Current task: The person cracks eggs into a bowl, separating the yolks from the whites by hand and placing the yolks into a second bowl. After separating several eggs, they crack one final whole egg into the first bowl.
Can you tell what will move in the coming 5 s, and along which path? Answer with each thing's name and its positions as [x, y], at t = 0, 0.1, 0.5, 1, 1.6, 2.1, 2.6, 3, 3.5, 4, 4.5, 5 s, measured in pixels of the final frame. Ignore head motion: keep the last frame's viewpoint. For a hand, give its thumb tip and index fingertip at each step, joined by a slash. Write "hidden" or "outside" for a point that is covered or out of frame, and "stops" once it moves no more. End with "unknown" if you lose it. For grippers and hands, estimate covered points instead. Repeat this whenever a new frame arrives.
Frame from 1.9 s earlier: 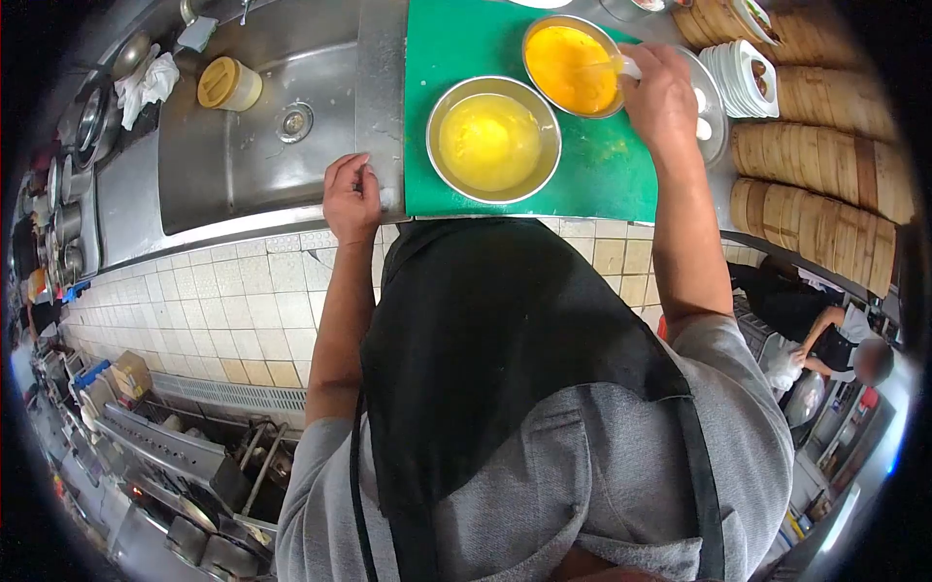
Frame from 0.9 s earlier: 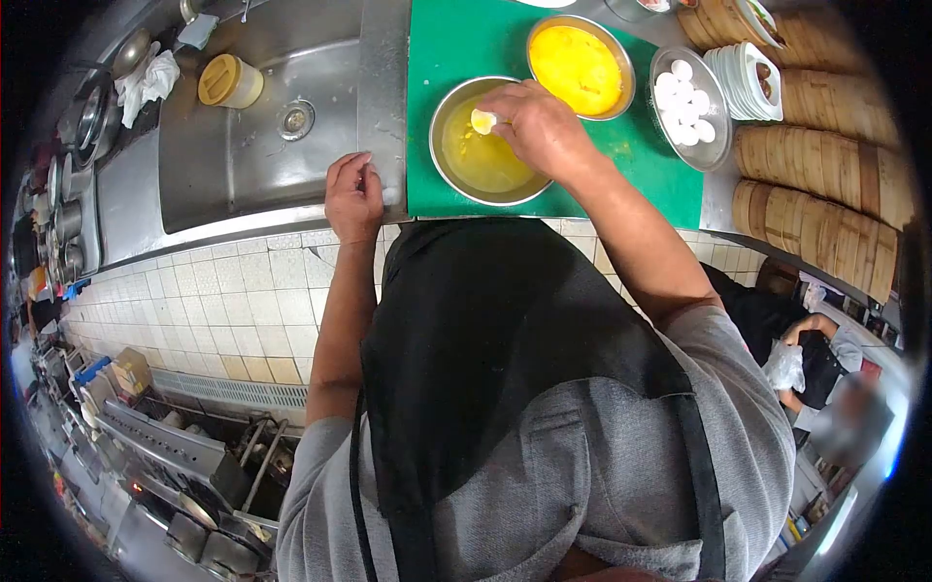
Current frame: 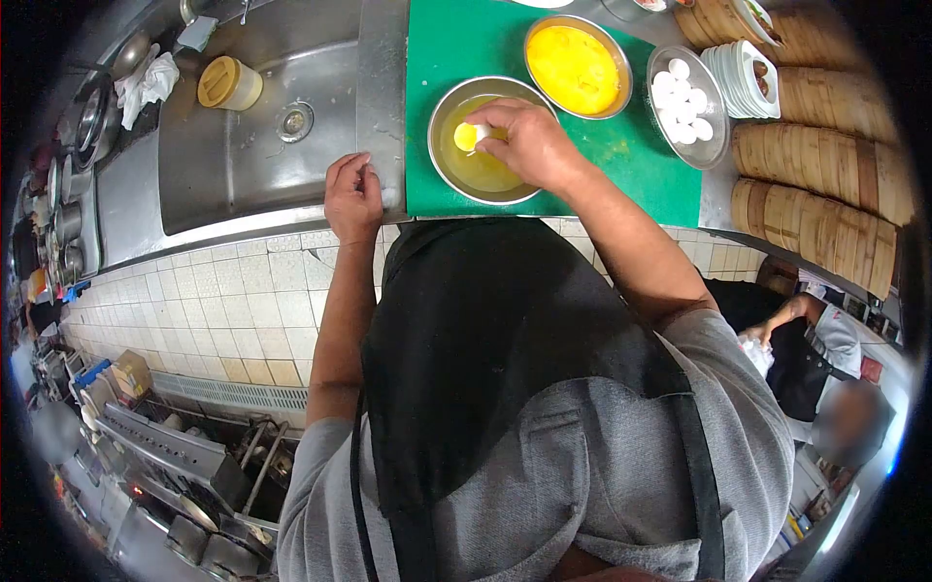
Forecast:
white eggshell half: [470, 135] [473, 128] [630, 40] [653, 64] [619, 144] stops
white egg: hidden hidden hidden hidden hidden hidden hidden hidden hidden [687, 124] [711, 118] [587, 133]
left hand: [368, 168]/[367, 155] [368, 167]/[366, 155] [368, 168]/[367, 155] [366, 169]/[365, 155] [365, 170]/[366, 155] [365, 169]/[363, 155] [365, 169]/[364, 155] [365, 168]/[364, 154] [364, 168]/[363, 154] [363, 170]/[361, 154] [380, 151]/[375, 135] [426, 129]/[421, 116]
right hand: [485, 142]/[471, 121] [488, 139]/[479, 114] [624, 54]/[629, 29] [647, 69]/[658, 50] [624, 149]/[632, 139] [659, 123]/[668, 109] [683, 121]/[683, 109] [671, 135]/[670, 118] [696, 140]/[691, 119] [686, 134]/[686, 125] [699, 121]/[710, 109] [574, 148]/[592, 118]

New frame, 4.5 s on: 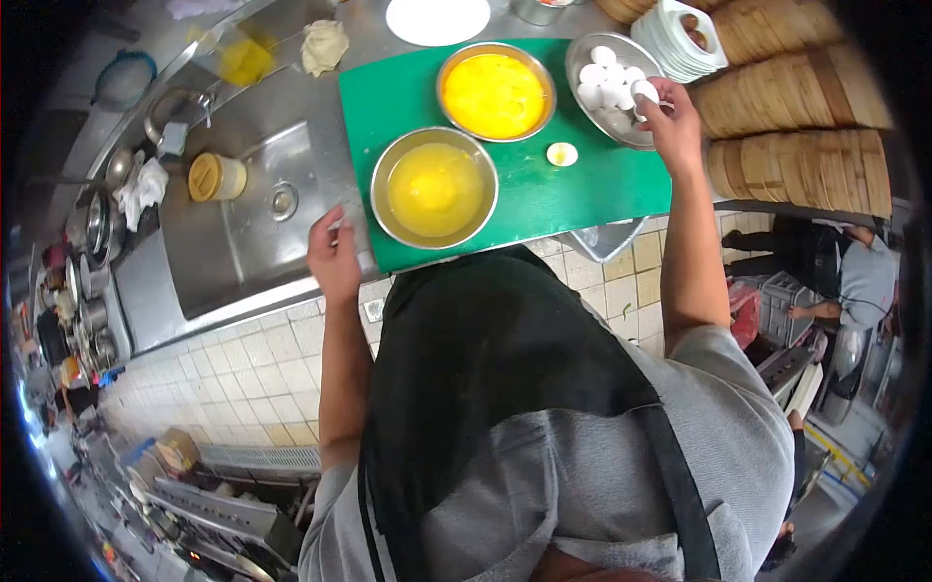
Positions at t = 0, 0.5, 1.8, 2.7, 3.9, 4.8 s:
white egg: [644, 93] [498, 160] [437, 168] [439, 170] [429, 153] [665, 97]
left hand: [343, 222]/[336, 209] [372, 195]/[368, 183] [432, 184]/[429, 150] [432, 183]/[425, 163] [422, 172]/[419, 141] [357, 196]/[348, 180]
right hand: [631, 101]/[642, 85] [493, 178]/[494, 145] [437, 151]/[437, 158] [446, 183]/[441, 159] [452, 163]/[436, 134] [672, 97]/[671, 90]

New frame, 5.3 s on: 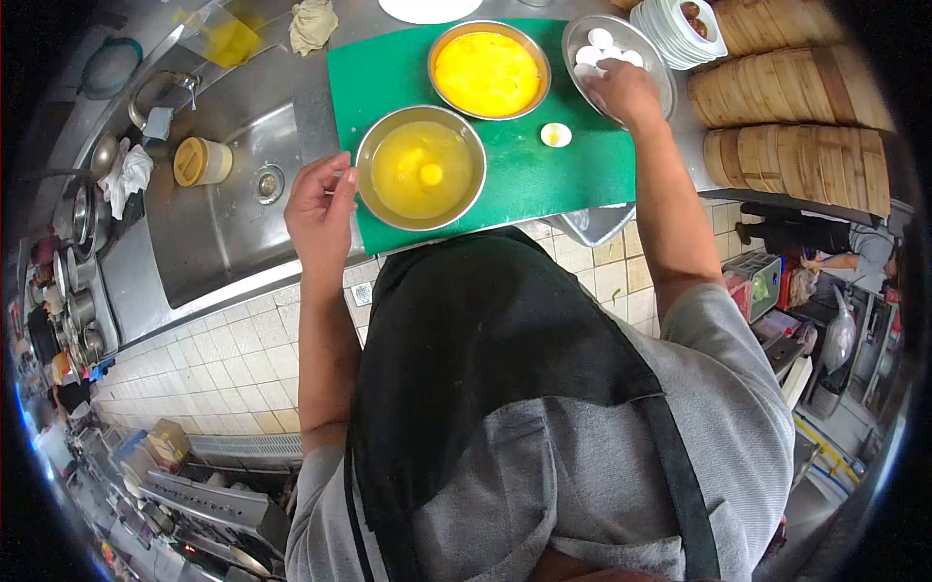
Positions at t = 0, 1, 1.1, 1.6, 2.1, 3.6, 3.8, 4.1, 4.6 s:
white egg: [594, 80] [478, 136] [476, 134] [429, 142] [413, 141] [412, 148] [413, 151] [410, 148] [383, 135]
left hand: [351, 173]/[346, 159] [362, 176]/[356, 156] [362, 177]/[356, 157] [405, 159]/[403, 120] [411, 154]/[408, 119] [418, 160]/[405, 135] [416, 161]/[402, 135] [411, 162]/[400, 135] [383, 159]/[387, 115]
right hand: [595, 79]/[603, 69] [484, 157]/[473, 118] [483, 157]/[471, 119] [433, 139]/[429, 128] [420, 152]/[416, 127] [423, 158]/[408, 132] [426, 153]/[412, 132] [428, 154]/[410, 133] [435, 140]/[415, 110]

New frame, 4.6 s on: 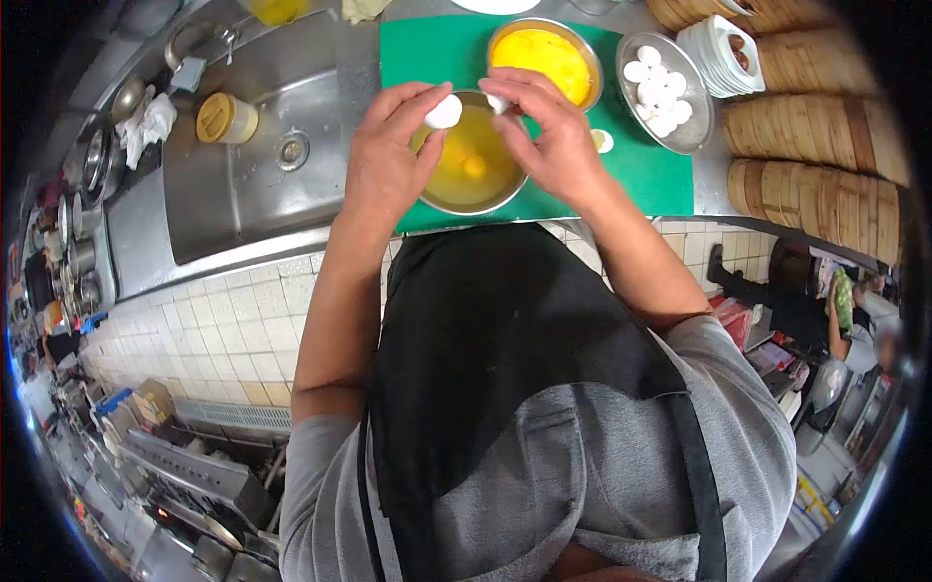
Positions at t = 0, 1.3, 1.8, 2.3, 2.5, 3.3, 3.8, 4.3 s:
white egg: hidden [657, 81] [553, 122] [530, 139] [506, 131] [472, 129] [469, 128] [459, 116]
left hand: [440, 136]/[454, 93] [389, 154]/[361, 118] [408, 158]/[401, 132] [406, 159]/[398, 132] [432, 150]/[431, 111] [469, 143]/[466, 117] [465, 141]/[467, 114] [451, 138]/[464, 100]
right hand: [496, 126]/[481, 93] [648, 88]/[670, 76] [552, 143]/[559, 109] [532, 158]/[528, 123] [514, 138]/[505, 114] [476, 145]/[474, 116] [487, 140]/[476, 109] [512, 128]/[485, 101]

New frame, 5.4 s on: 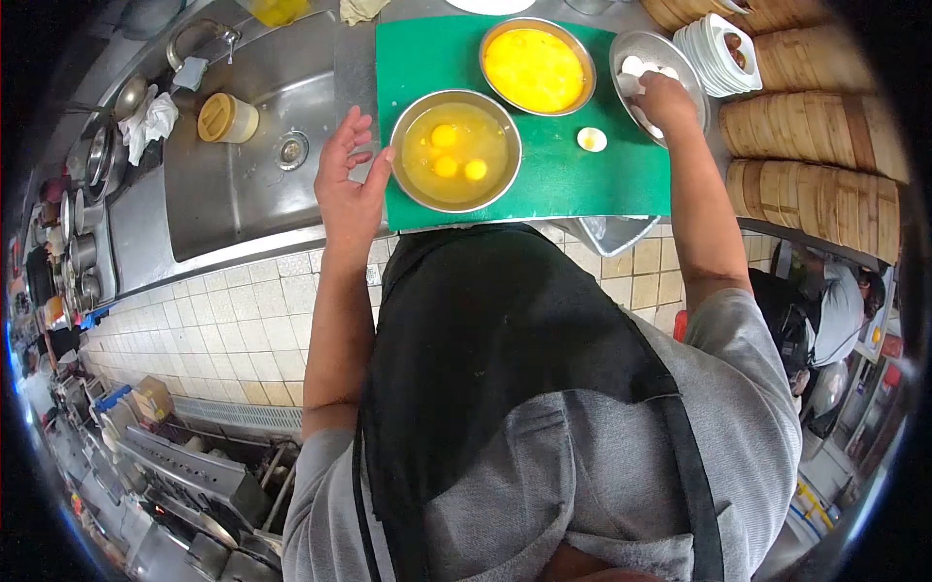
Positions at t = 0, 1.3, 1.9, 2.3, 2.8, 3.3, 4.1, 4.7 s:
white egg: [632, 86] [515, 142] [476, 122] [471, 124] [466, 126] [478, 107] hidden hidden
left hand: [389, 152]/[355, 109] [393, 153]/[390, 133] [468, 139]/[474, 98] [469, 141]/[466, 113] [456, 140]/[462, 114] [457, 131]/[464, 89] [456, 138]/[432, 76] [395, 141]/[378, 102]
right hand: [640, 93]/[642, 85] [523, 157]/[514, 124] [485, 117]/[478, 107] [475, 139]/[474, 115] [492, 138]/[475, 112] [496, 120]/[495, 90] [642, 84]/[652, 74] [637, 60]/[654, 43]

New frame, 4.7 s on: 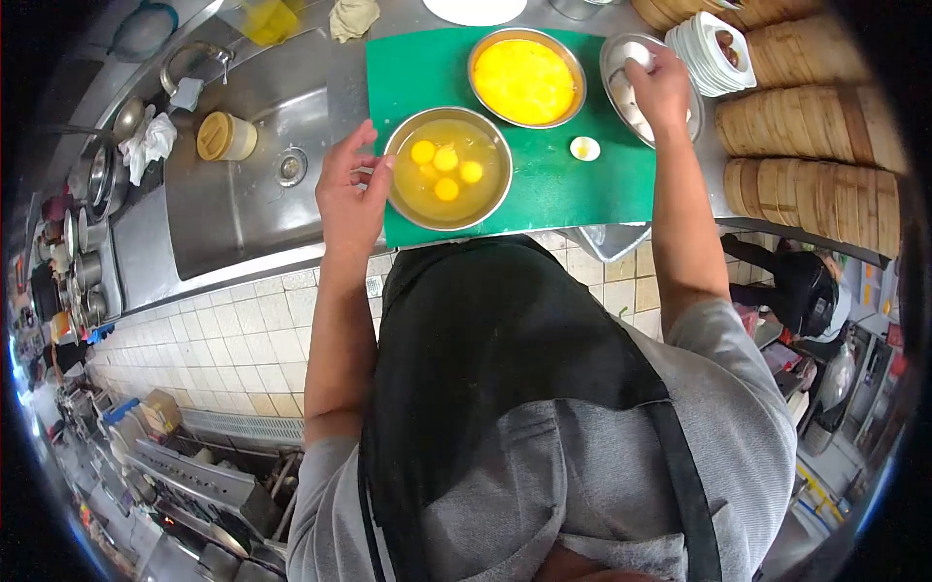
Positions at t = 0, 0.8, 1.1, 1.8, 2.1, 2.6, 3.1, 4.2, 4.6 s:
white egg: [635, 57] [503, 158] [506, 145] [470, 149] [472, 158] [459, 174] [375, 163] [388, 169] [386, 168]
white eggshell half: hidden hidden hidden hidden hidden hidden [498, 139] [486, 152] [482, 154]
left hand: [388, 161]/[369, 124] [387, 168]/[384, 144] [392, 164]/[387, 135] [463, 165]/[461, 135] [470, 172]/[462, 150] [453, 187]/[457, 162] [387, 183]/[367, 139] [398, 188]/[382, 151] [395, 187]/[379, 149]
right hand: [627, 66]/[644, 47] [511, 174]/[504, 141] [507, 165]/[505, 128] [477, 164]/[471, 128] [481, 172]/[472, 140] [496, 177]/[474, 156] [508, 159]/[506, 121] [505, 160]/[487, 136] [501, 157]/[485, 144]

